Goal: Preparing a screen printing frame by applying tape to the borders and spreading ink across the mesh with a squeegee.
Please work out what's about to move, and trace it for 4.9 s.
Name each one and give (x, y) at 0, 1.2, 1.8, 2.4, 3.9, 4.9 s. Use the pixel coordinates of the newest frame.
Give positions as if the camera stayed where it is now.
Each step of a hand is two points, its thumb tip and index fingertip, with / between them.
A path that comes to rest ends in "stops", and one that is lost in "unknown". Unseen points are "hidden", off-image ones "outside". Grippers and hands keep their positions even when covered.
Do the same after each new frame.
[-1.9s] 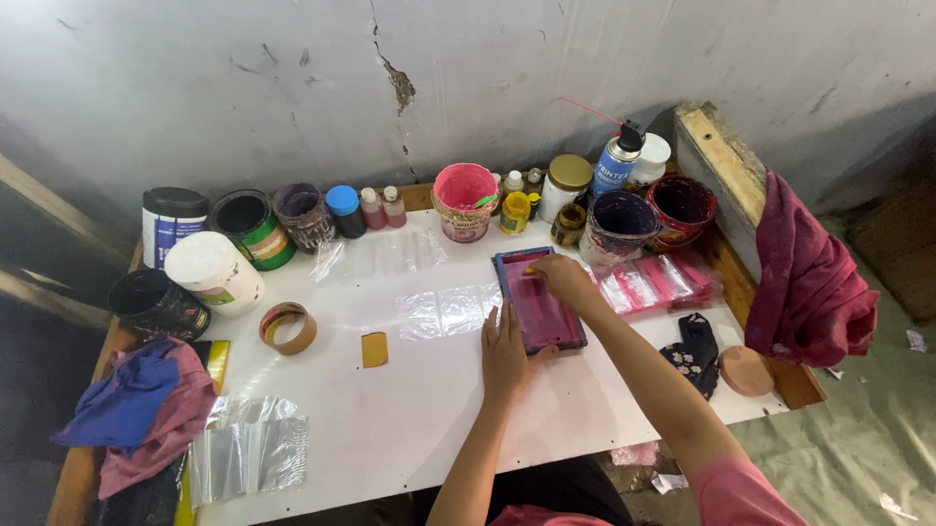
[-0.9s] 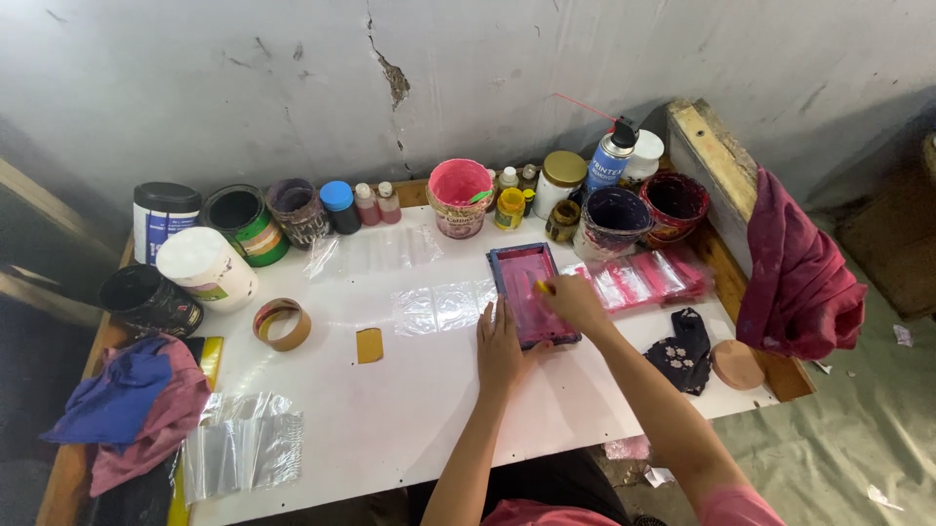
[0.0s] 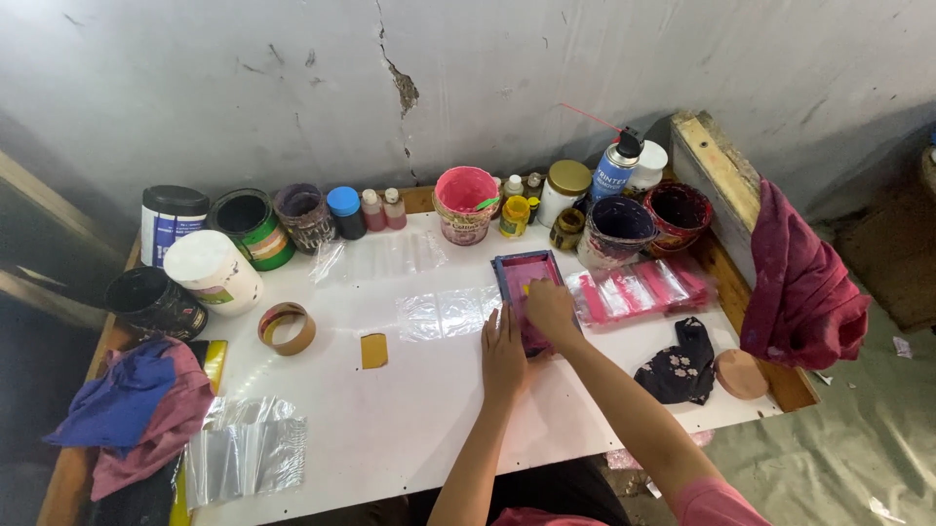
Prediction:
small yellow squeegee: (526, 289) (525, 270) (531, 298) (546, 334) (535, 290) (529, 280)
right hand: (532, 293)/(537, 293) (521, 274)/(526, 276) (540, 297)/(529, 295) (551, 336)/(541, 335) (538, 297)/(545, 298) (535, 288)/(537, 285)

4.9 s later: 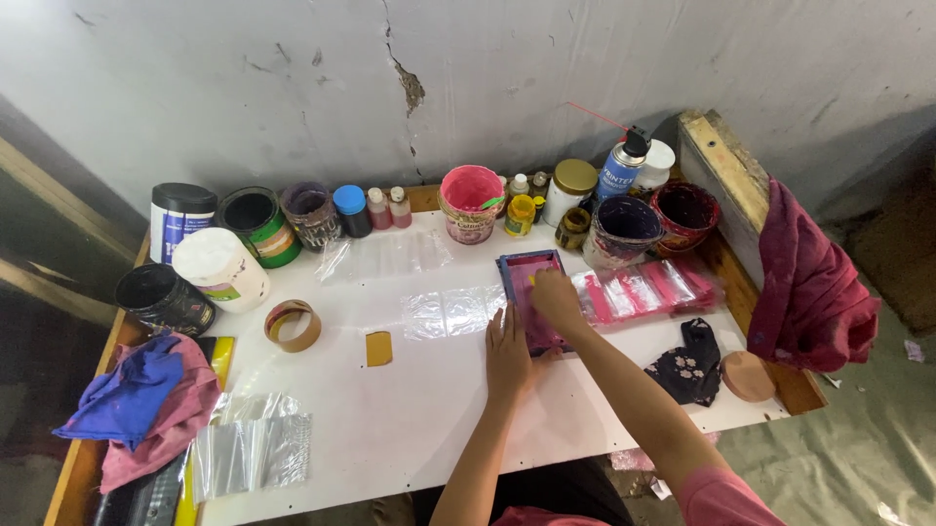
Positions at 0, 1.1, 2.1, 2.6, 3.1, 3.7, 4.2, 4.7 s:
small yellow squeegee: (532, 281) (527, 267) (537, 317) (537, 319) (535, 292) (532, 290) (539, 307) (535, 297)
left hand: (562, 355)/(517, 308) (564, 352)/(519, 308) (564, 353)/(518, 307) (521, 307)/(515, 285) stops
right hand: (538, 289)/(540, 286) (527, 276)/(530, 278) (548, 315)/(543, 318) (546, 317)/(537, 318) (541, 292)/(534, 291) (544, 292)/(534, 292) (543, 314)/(541, 313) (539, 307)/(545, 304)

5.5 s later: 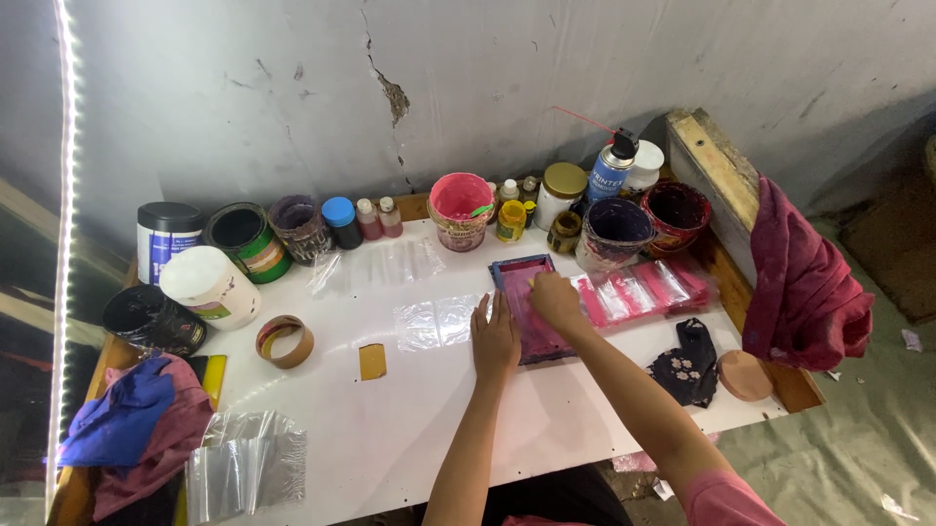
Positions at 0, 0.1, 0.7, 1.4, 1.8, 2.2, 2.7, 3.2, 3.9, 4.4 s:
small yellow squeegee: (531, 283) (523, 289) (524, 302) (535, 299) (525, 289) (534, 323) (543, 294) (532, 294) (534, 284) (526, 279)
right hand: (529, 293)/(539, 292) (524, 297)/(530, 295) (540, 302)/(528, 302) (547, 300)/(535, 302) (538, 291)/(523, 287) (546, 329)/(538, 326) (537, 302)/(549, 305) (528, 301)/(539, 304) (530, 295)/(541, 293) (523, 286)/(534, 286)

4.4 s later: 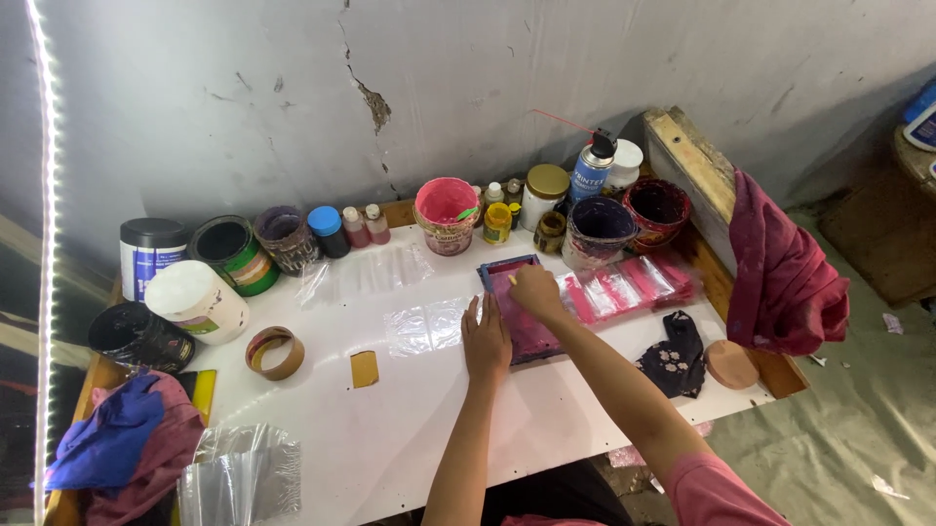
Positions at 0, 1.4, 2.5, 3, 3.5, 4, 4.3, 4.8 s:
small yellow squeegee: (513, 281) (523, 330) (510, 298) (527, 336) (516, 328) (514, 303) (517, 292) (510, 285)
left hand: (501, 318)/(494, 296) (500, 317)/(493, 297) (548, 360)/(502, 311) (546, 359)/(501, 312) (538, 361)/(500, 314) (547, 361)/(501, 314) stops
right hand: (510, 288)/(521, 287) (537, 331)/(527, 329) (523, 298)/(509, 300) (531, 336)/(522, 336) (520, 327)/(525, 326) (514, 310)/(525, 307) (516, 295)/(525, 301) (511, 292)/(518, 291)

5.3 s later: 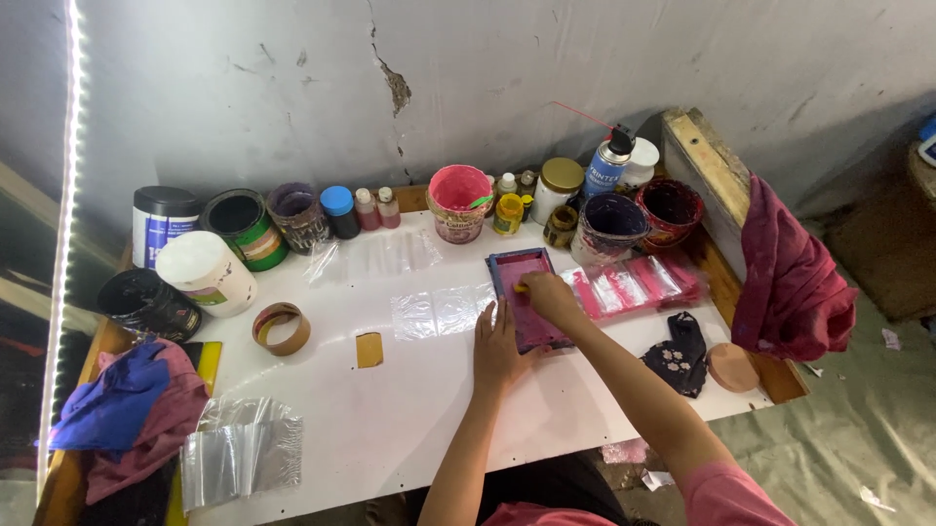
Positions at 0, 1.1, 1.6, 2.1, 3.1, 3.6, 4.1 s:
small yellow squeegee: (521, 288) (521, 281) (532, 316) (529, 295) (526, 285) (527, 274) (516, 266)
right hand: (527, 289)/(520, 286) (527, 283)/(517, 279) (544, 315)/(532, 314) (538, 302)/(530, 299) (525, 297)/(531, 295) (525, 286)/(534, 285) (522, 268)/(516, 266)

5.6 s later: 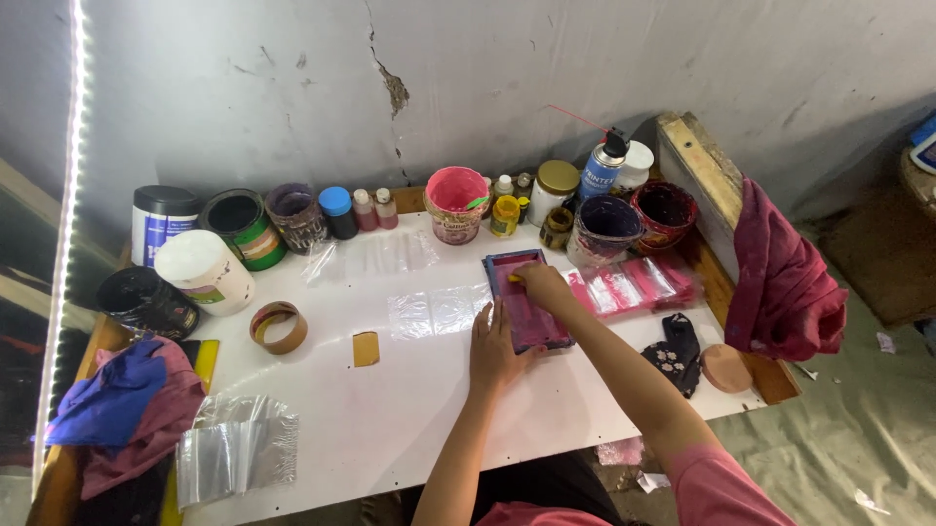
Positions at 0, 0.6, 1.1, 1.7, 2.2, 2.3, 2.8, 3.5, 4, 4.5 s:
small yellow squeegee: (515, 278) (531, 332) (528, 310) (519, 297) (521, 284) (526, 279) (513, 272) (533, 335) (523, 273) (539, 321)
right hand: (521, 280)/(510, 275) (539, 333)/(525, 331) (535, 319)/(535, 318) (517, 304)/(522, 305) (520, 294)/(525, 291) (526, 286)/(529, 283) (519, 273)/(511, 269) (538, 341)/(530, 332) (532, 272)/(514, 269) (545, 320)/(534, 318)

